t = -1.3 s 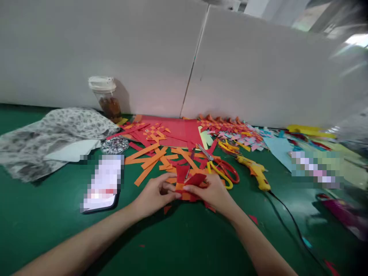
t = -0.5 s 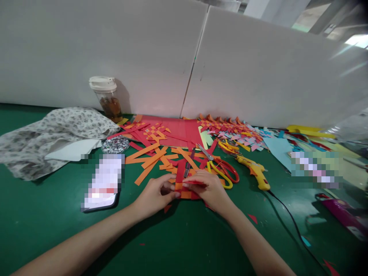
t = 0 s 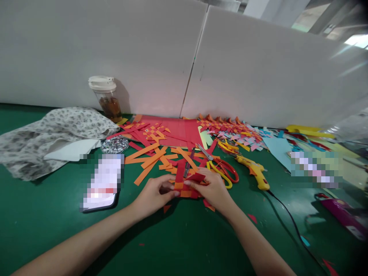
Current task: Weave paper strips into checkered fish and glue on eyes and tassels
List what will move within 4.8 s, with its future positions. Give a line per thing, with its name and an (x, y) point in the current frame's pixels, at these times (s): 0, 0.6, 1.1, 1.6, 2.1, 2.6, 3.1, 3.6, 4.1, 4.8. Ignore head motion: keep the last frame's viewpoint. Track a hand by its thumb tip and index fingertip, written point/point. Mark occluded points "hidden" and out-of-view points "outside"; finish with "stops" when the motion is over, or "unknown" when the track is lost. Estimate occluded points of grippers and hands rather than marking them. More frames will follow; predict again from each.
red and orange woven paper piece: (186, 184) (189, 189) (188, 189) (186, 186) (183, 183) (184, 183) (184, 183) (181, 182) (179, 183) (175, 185)
left hand: (179, 193)/(179, 183) (181, 190)/(183, 194) (182, 192)/(183, 195) (180, 189)/(181, 190) (181, 189)/(184, 186) (181, 191)/(184, 187) (182, 193)/(186, 184) (182, 192)/(185, 181) (182, 191)/(184, 186) (181, 190)/(182, 189)
right hand: (184, 180)/(187, 184) (182, 180)/(189, 186) (183, 179)/(188, 186) (186, 181)/(192, 185) (188, 181)/(188, 171) (189, 177)/(192, 178) (188, 176)/(191, 172) (186, 179)/(189, 179) (183, 181)/(190, 184) (178, 184)/(181, 182)

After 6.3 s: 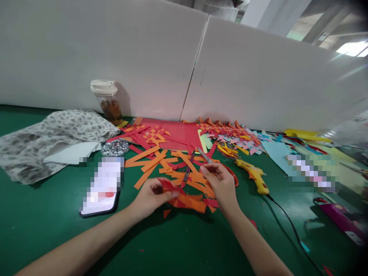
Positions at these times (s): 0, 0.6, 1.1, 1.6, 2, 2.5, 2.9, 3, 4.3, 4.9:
red and orange woven paper piece: (181, 197) (177, 183) (178, 184) (181, 189) (183, 231) (180, 238) (185, 225) (186, 211) (177, 183) (178, 185)
long orange paper strip: (190, 165) (191, 164) (201, 162) (216, 152) (230, 141) (202, 158) stops
folded orange paper strip: hidden hidden hidden hidden hidden (165, 163) (165, 162) (168, 157) (197, 151) (196, 176)
left hand: (178, 194)/(178, 192) (178, 184)/(177, 171) (179, 184)/(176, 170) (182, 194)/(181, 176) (184, 223)/(186, 224) (184, 238)/(187, 234) (186, 238)/(195, 217) (188, 220)/(193, 202) (178, 184)/(175, 171) (180, 188)/(179, 175)
right hand: (201, 167)/(203, 168) (198, 175)/(201, 176) (203, 167)/(205, 167) (216, 167)/(209, 160) (217, 167)/(227, 150) (191, 170)/(190, 168) (169, 164)/(172, 164) (177, 160)/(179, 161) (209, 154)/(211, 152) (199, 179)/(199, 156)

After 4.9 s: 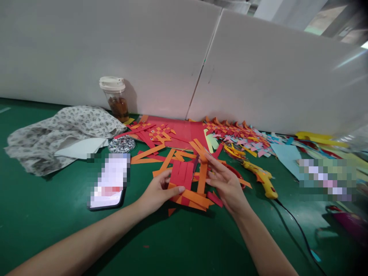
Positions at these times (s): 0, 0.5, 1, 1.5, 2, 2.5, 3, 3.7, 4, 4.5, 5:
red and orange woven paper piece: (184, 185) (184, 184) (185, 186) (188, 191) (190, 194) (192, 195) (191, 189) (181, 181) (182, 182) (181, 185) (181, 186)
folded orange paper strip: (202, 176) (207, 182) (218, 205) (219, 222) (218, 223) (217, 223) (215, 219) (212, 219) (213, 218) (214, 214) (213, 211)
left hand: (186, 188)/(185, 174) (186, 187)/(183, 173) (187, 191)/(188, 181) (188, 189)/(192, 186) (190, 190)/(196, 191) (189, 193)/(186, 204) (191, 204)/(192, 191) (179, 176)/(177, 167) (179, 177)/(174, 159) (179, 176)/(179, 178) (180, 175)/(180, 176)
right hand: (205, 179)/(206, 156) (210, 170)/(212, 158) (210, 171)/(202, 175) (190, 182)/(190, 186) (189, 184)/(188, 185) (192, 181)/(197, 192) (195, 177)/(196, 185) (189, 178)/(188, 179) (192, 177)/(195, 180) (194, 176)/(197, 175) (198, 174)/(198, 175)

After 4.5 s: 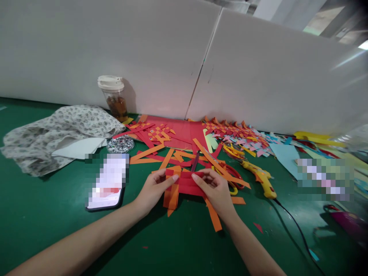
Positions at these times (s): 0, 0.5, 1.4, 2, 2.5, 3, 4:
folded orange paper strip: (213, 215) (213, 211) (211, 203) hidden hidden hidden hidden
right hand: (193, 176)/(197, 175) (198, 174)/(198, 175) (194, 194)/(198, 172) (192, 190)/(199, 164) (192, 187)/(184, 172) (196, 195)/(187, 175) (190, 196)/(179, 173)

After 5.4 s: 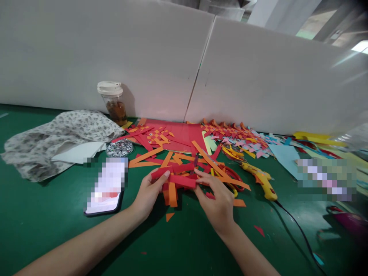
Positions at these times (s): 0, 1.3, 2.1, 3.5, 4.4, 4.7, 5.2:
folded orange paper strip: (209, 205) (209, 205) (209, 205) (209, 205) (209, 205) (209, 205) (191, 195)
left hand: (170, 171)/(169, 170) (174, 179)/(171, 171) (172, 175)/(169, 172) (177, 186)/(171, 171) (171, 172)/(172, 173) (169, 170)/(171, 173) (158, 164)/(160, 166)
right hand: (198, 182)/(196, 184) (184, 195)/(178, 192) (175, 205)/(172, 199) (183, 193)/(180, 197) (178, 197)/(171, 179) (205, 180)/(200, 178) (189, 192)/(195, 193)

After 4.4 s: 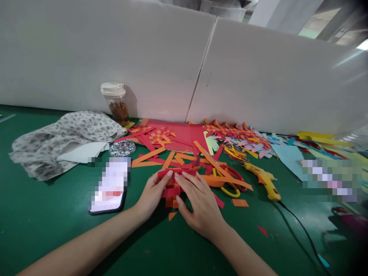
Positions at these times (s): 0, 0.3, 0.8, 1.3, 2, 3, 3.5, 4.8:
red and orange woven paper piece: (174, 187) (175, 186) (171, 181) (177, 191) (171, 184) (176, 184) (175, 188) (190, 182)
folded orange paper strip: hidden (197, 197) (194, 194) (197, 179) (180, 188) (182, 182) (177, 184) (199, 173)
left hand: (173, 172)/(174, 172) (171, 170)/(174, 173) (161, 164)/(162, 166) (175, 173)/(177, 178) (166, 166)/(169, 170) (176, 174)/(177, 173) (177, 175)/(176, 175) (168, 187)/(182, 170)
right hand: (181, 197)/(173, 178) (207, 180)/(202, 178) (191, 192)/(197, 193) (196, 175)/(200, 182) (179, 186)/(181, 199) (181, 184)/(183, 197) (176, 194)/(184, 204) (195, 181)/(192, 167)

